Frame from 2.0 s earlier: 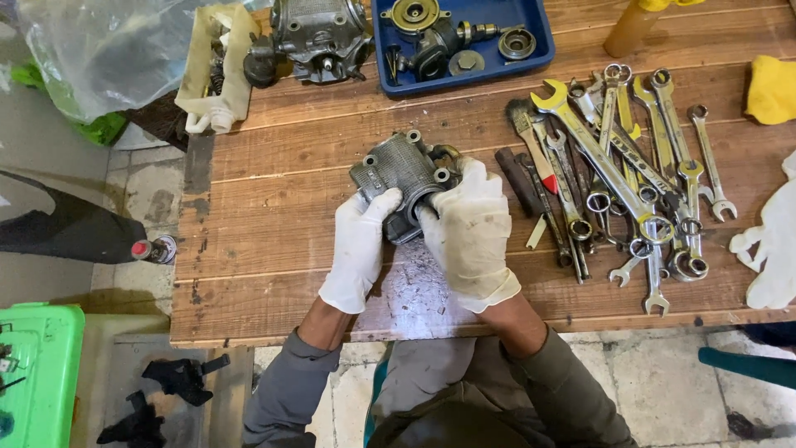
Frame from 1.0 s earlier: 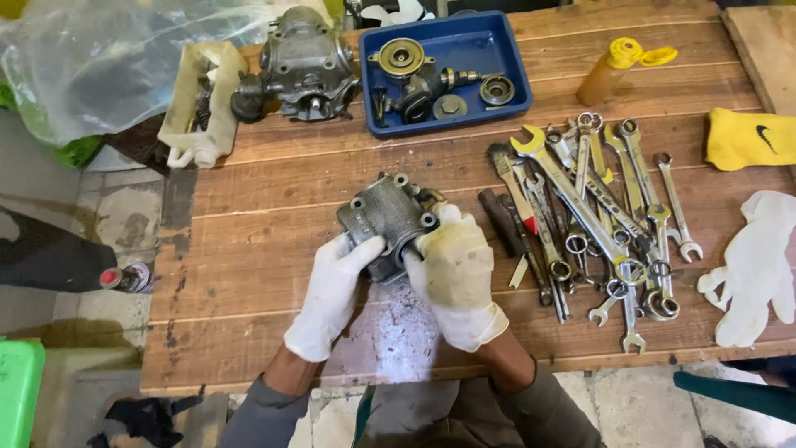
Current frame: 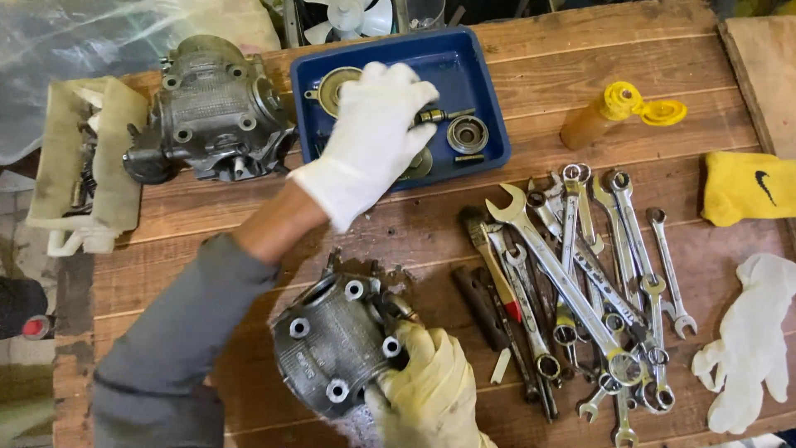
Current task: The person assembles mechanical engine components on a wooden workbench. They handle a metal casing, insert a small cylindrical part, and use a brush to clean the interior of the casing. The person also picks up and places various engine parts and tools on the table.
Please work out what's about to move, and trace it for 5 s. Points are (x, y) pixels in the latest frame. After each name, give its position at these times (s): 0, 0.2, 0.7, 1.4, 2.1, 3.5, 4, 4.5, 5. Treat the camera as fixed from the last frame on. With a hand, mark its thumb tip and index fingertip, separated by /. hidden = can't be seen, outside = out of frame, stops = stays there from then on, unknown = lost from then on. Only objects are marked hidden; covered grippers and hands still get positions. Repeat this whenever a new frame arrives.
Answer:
grey metal engine casing: (336, 342) (335, 344) (330, 343) (335, 338) (328, 384) (336, 342) (332, 347) (354, 328) (363, 322)
small cylindrical metal pin: (469, 158) (469, 158) (469, 158) (463, 145) (299, 408) (271, 442) (317, 418) (310, 410) hidden
left hand: (430, 128)/(432, 97) (446, 115)/(449, 120) (463, 163)/(452, 157) (453, 154)/(443, 151) (295, 416)/(295, 387) (266, 443)/(263, 418) (314, 432)/(302, 413) (301, 424)/(287, 413) (304, 407)/(292, 401)
right hand: (382, 375)/(409, 326) (381, 389)/(406, 335) (373, 383)/(394, 340) (372, 375)/(405, 329) (371, 361)/(392, 333) (367, 364)/(391, 344) (357, 371)/(370, 363) (370, 363)/(379, 358) (370, 360)/(382, 343)

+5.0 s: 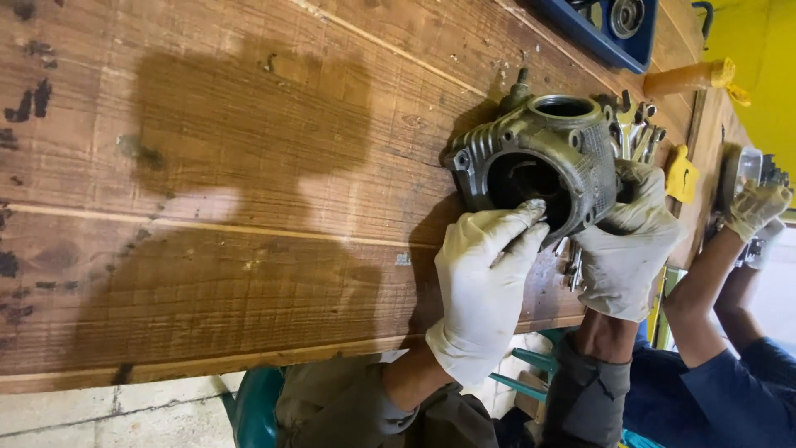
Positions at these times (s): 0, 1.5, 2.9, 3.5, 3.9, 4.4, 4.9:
grey metal engine casing: (541, 164) (569, 183) (571, 170) (582, 177) (579, 175) (573, 174) (568, 167)
left hand: (545, 224)/(536, 214) (548, 214)/(537, 186) (537, 184)/(501, 200) (557, 193)/(519, 215) (556, 206)/(521, 224) (549, 191)/(522, 207) (535, 194)/(504, 206)
right hand: (532, 206)/(563, 190) (589, 223)/(626, 196) (576, 234)/(579, 224) (580, 232)/(582, 222) (567, 226)/(576, 226) (570, 226)/(577, 221) (567, 221)/(576, 213)

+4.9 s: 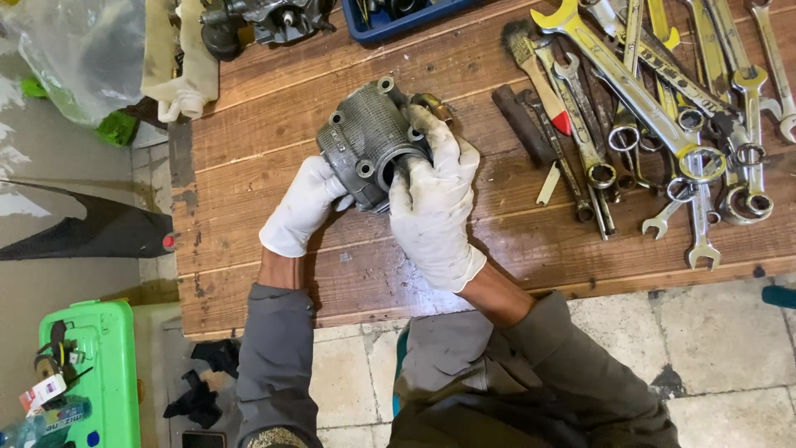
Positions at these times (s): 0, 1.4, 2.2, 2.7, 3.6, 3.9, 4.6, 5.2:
left hand: (360, 174)/(365, 191) (362, 174)/(359, 192) (359, 173)/(347, 163) (352, 169)/(356, 171) (365, 165)/(368, 162) (363, 164)/(375, 168) (376, 177)/(367, 194) (355, 172)/(356, 177)

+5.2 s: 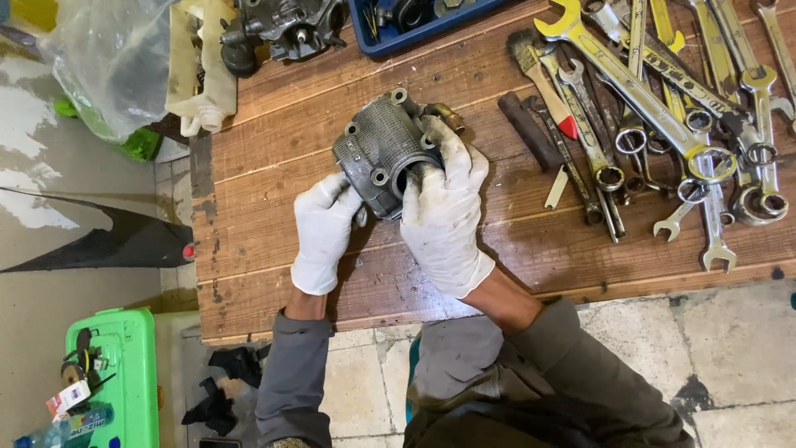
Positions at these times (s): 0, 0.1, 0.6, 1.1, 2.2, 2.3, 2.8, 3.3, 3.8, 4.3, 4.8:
grey metal engine casing: (386, 153) (385, 154) (384, 154) (383, 154) (388, 150) (388, 145) (392, 140) stops
left hand: (364, 178)/(365, 183) (364, 179)/(367, 187) (366, 177)/(368, 194) (369, 178)/(366, 190) (357, 171)/(377, 156) (366, 163)/(380, 147) (365, 147)/(377, 130) (366, 163)/(385, 142) (397, 168)/(397, 173) (400, 159)/(406, 165) (410, 161)/(414, 163)
right hand: (410, 180)/(421, 175) (409, 179)/(420, 174) (409, 178)/(419, 175) (412, 179)/(420, 177) (417, 171)/(428, 164) (418, 170)/(429, 161) (422, 156)/(421, 140) (426, 156)/(425, 139) (425, 156)/(424, 139) (424, 159)/(425, 144) (421, 159)/(423, 150)

